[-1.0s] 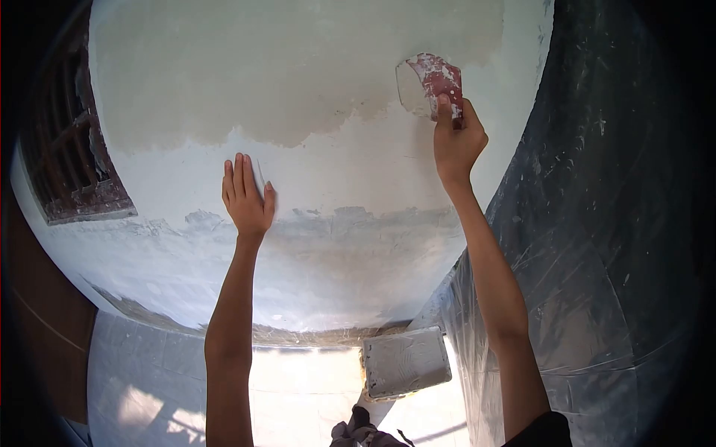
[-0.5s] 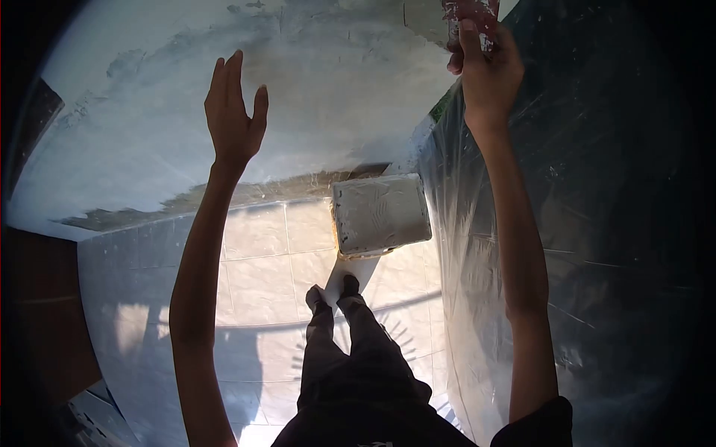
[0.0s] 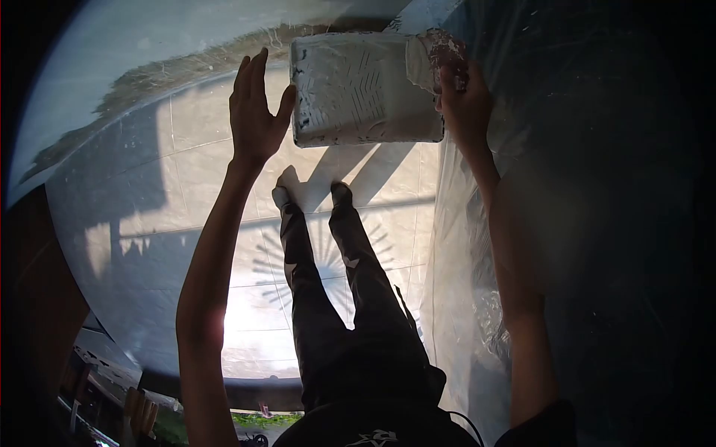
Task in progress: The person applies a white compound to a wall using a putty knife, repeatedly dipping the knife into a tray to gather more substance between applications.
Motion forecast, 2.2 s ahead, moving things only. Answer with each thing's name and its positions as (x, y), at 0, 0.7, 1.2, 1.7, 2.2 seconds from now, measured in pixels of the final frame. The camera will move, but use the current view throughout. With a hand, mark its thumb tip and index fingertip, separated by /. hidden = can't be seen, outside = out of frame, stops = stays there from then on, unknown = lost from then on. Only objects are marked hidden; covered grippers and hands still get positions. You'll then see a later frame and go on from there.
red-handled putty knife: (433, 60) (401, 109) (377, 120) (362, 132) (362, 119)
left hand: (289, 86)/(266, 49) (330, 149)/(291, 110) stops
right hand: (442, 67)/(448, 69) (403, 115)/(409, 113) (384, 130)/(384, 125) (373, 129)/(371, 123) (368, 114)/(364, 106)

